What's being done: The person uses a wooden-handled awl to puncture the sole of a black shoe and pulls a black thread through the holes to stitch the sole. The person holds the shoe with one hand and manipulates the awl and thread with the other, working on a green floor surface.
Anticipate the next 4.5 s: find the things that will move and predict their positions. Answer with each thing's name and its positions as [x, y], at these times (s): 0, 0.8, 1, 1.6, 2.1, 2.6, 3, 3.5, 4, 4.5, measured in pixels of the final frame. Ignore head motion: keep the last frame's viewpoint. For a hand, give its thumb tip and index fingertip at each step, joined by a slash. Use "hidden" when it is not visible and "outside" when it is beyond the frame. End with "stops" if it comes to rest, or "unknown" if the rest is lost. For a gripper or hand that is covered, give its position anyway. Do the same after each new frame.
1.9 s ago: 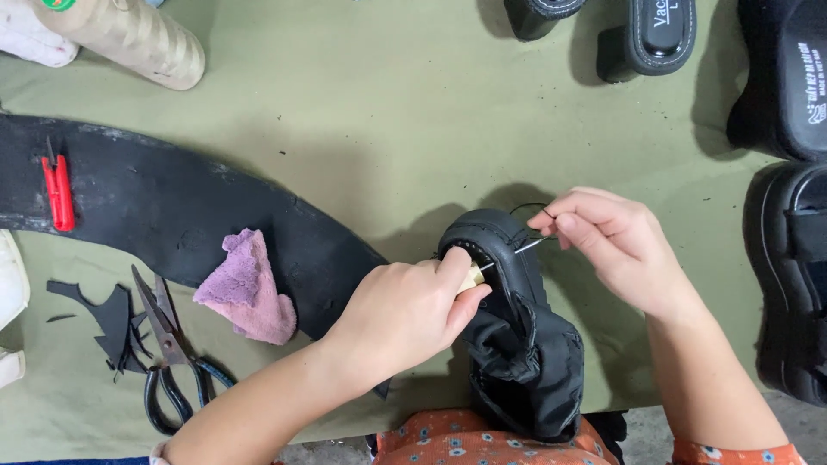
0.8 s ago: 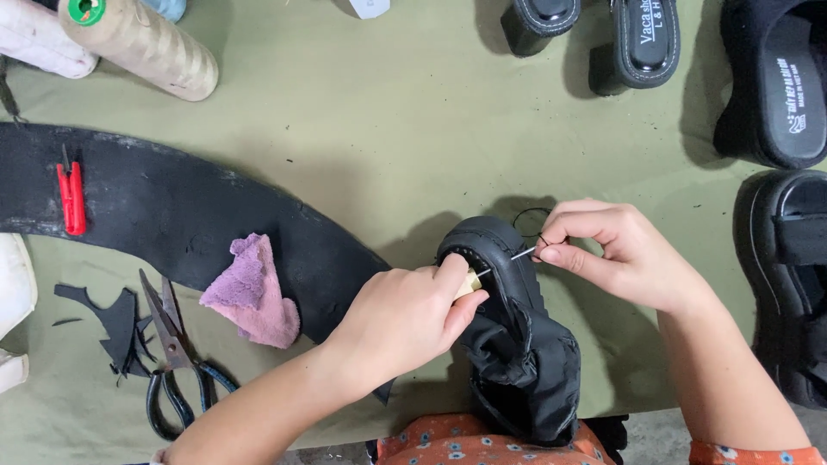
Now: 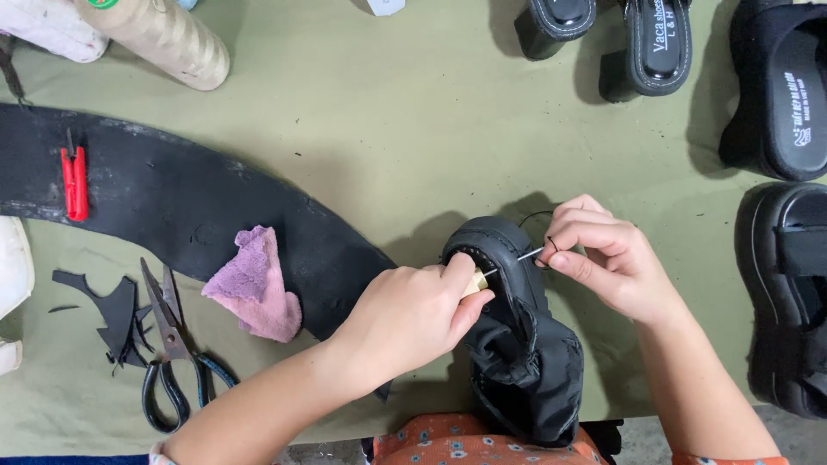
black platform sandal: [518, 336] [517, 335] [518, 335] [539, 341] [572, 346] [620, 358] [624, 343] [651, 338] [642, 321] [633, 337]
wooden-handled awl: [476, 282] [475, 283] [476, 282] [494, 290] [549, 296] [593, 310] [601, 264] [590, 278] [585, 279] [578, 288]
black thread: [548, 238] [541, 247] [539, 250] [568, 259] [590, 267] [642, 284] [644, 248] [659, 271] [657, 260] [643, 282]
left hand: [476, 295]/[462, 280] [475, 297]/[463, 281] [477, 298]/[463, 283] [510, 305]/[464, 314] [555, 311]/[522, 303] [600, 331]/[572, 324] [623, 271]/[581, 277] [602, 289]/[580, 285] [600, 288]/[575, 287] [584, 303]/[569, 292]
right hand: [547, 258]/[543, 268] [543, 265]/[537, 279] [544, 264]/[537, 287] [595, 267]/[584, 282] [596, 276]/[595, 280] [650, 297]/[650, 312] [645, 257]/[643, 272] [661, 319]/[662, 332] [643, 316]/[686, 317] [635, 320]/[658, 325]

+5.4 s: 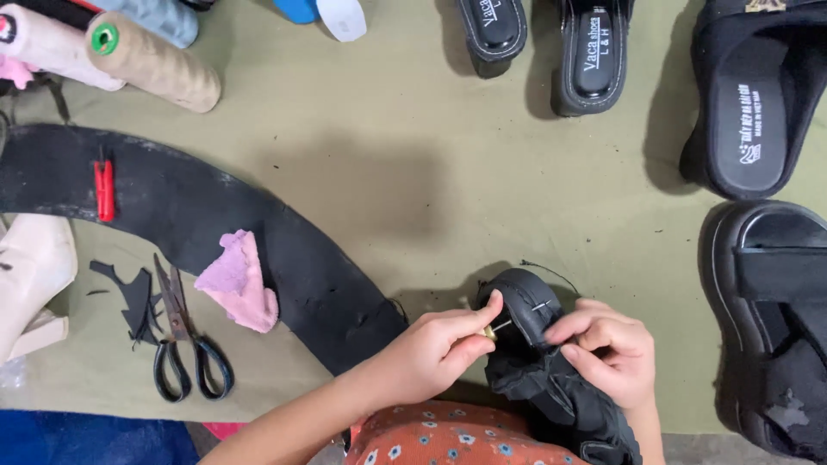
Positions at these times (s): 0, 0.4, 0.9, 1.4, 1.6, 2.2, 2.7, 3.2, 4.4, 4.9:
black platform sandal: [556, 375] [561, 400] [557, 406] [568, 413] [579, 416] [553, 399] [559, 419] [558, 420] [519, 373] [503, 366]
wooden-handled awl: [487, 333] [499, 348] [481, 363] [484, 356] [500, 351] [462, 339] [467, 369] [480, 386] [466, 354] [471, 349]
black thread: [566, 284] [568, 295] [564, 305] [558, 306] [593, 320] [563, 333] [593, 314] [552, 338] [541, 313] [527, 308]
left hand: [485, 341]/[506, 293] [503, 366]/[511, 313] [494, 374]/[496, 346] [497, 370]/[493, 343] [517, 355]/[506, 343] [477, 353]/[472, 322] [477, 387]/[478, 337] [484, 402]/[493, 359] [459, 373]/[472, 346] [456, 371]/[470, 353]
right hand: [564, 344]/[586, 361] [563, 360]/[588, 370] [565, 358]/[581, 376] [564, 381]/[588, 366] [546, 382]/[597, 362] [569, 338]/[576, 335] [651, 322]/[634, 334] [535, 357]/[548, 345] [552, 312]/[549, 332] [509, 335]/[520, 295]

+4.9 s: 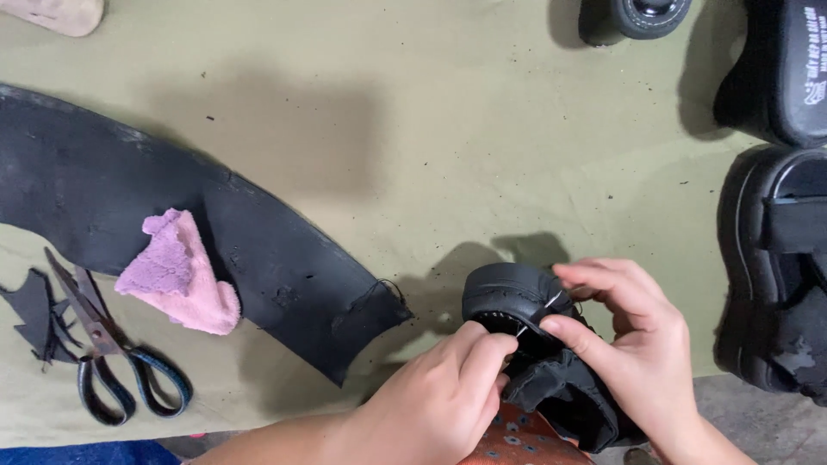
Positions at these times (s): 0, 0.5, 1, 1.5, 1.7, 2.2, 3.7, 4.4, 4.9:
left hand: [494, 373]/[510, 350] [493, 380]/[509, 355] [495, 376]/[513, 350] [497, 375]/[515, 353] [498, 380]/[516, 358] [498, 382]/[511, 368] [503, 370]/[517, 349] stops
right hand: [547, 322]/[557, 274] [563, 319]/[560, 304] [560, 314]/[558, 311] [566, 315]/[565, 310] [555, 331]/[561, 306] [564, 303]/[567, 308] [573, 291]/[560, 286] [558, 318]/[562, 301] [560, 299]/[561, 311]

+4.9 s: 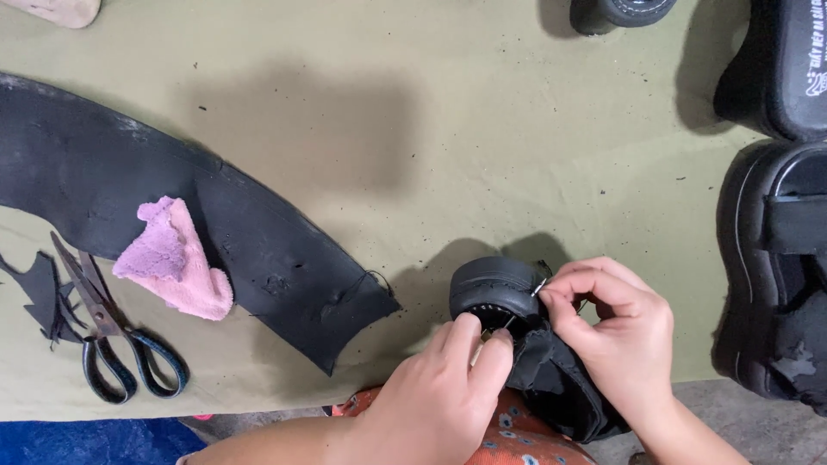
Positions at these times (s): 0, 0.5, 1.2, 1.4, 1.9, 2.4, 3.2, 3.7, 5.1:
black platform sandal: [543, 353] [549, 351] [555, 362] [555, 363] [553, 360] [554, 360] [559, 361] [561, 367] [570, 370]
wooden-handled awl: [494, 335] [498, 334] [492, 339] [491, 338] [488, 334] [486, 335] [487, 318] [490, 327] [485, 381]
black thread: [545, 276] [559, 277] [570, 239] [587, 257] [610, 269] [600, 279] [585, 260] [561, 274] [592, 245]
left hand: [479, 372]/[497, 339] [486, 366]/[504, 332] [477, 377]/[497, 341] [467, 379]/[492, 346] [468, 375]/[486, 351] [471, 371]/[493, 342] [471, 351]/[489, 327] [475, 354]/[497, 333] [508, 379]/[501, 383]
right hand: [548, 292]/[547, 305] [553, 310]/[570, 263] [627, 249]/[632, 259] [645, 250]/[638, 206] [781, 182]/[756, 212] [628, 292]/[628, 298] [595, 244]/[592, 226] [561, 279]/[547, 281] [555, 326]/[566, 322]

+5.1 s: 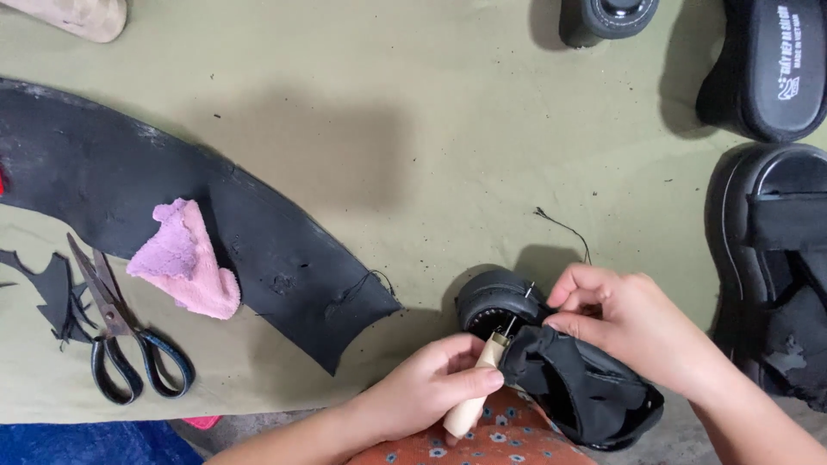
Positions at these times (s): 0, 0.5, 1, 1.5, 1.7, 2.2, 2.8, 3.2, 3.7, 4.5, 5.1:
black platform sandal: [562, 364] [552, 363] [536, 361] [552, 364] [558, 318] [539, 362] [591, 445] [603, 452] [577, 405] [571, 380] [565, 351]
wooden-handled awl: [481, 375] [458, 345] [450, 329] [458, 322] [465, 272] [447, 322] [474, 383] [479, 392] [456, 357] [447, 321] [438, 291]
black thread: [581, 245] [582, 253] [564, 251] [546, 254] [534, 243] [548, 229] [667, 284] [669, 344] [585, 449] [541, 167] [558, 161]
left hand: [502, 372]/[496, 378] [464, 365]/[485, 342] [467, 337]/[475, 326] [471, 335]/[480, 313] [479, 279]/[493, 264] [462, 327]/[469, 296] [493, 407]/[510, 359] [499, 412]/[515, 372] [470, 375]/[481, 333] [459, 334]/[471, 298] [451, 307]/[463, 266]
right hand: [548, 323]/[558, 319] [567, 322]/[568, 327] [551, 327]/[552, 337] [556, 321]/[555, 332] [541, 243]/[551, 252] [544, 276]/[577, 231] [669, 298]/[693, 202] outside/[741, 342] outside [551, 137]/[575, 133] [668, 21]/[658, 53]

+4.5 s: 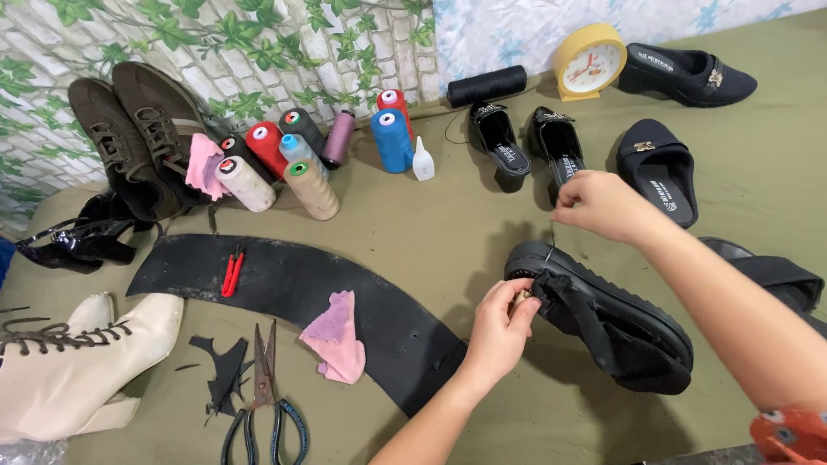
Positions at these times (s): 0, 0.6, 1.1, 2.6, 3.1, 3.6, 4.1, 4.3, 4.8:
black platform sandal: [601, 318] [594, 310] [596, 304] [588, 305] [585, 306] [588, 310] [592, 311] [595, 312] [598, 314]
black thread: [553, 232] [556, 215] [552, 245] [542, 244] [540, 249] [546, 255] [553, 255] [555, 254] [559, 258]
right hand: [552, 216]/[563, 216] [573, 161]/[576, 172] [563, 253]/[529, 226] [551, 249]/[537, 250] [549, 269]/[548, 256] [553, 274]/[553, 260] [555, 276]/[559, 258] [560, 273]/[566, 257] [563, 266]/[573, 255]

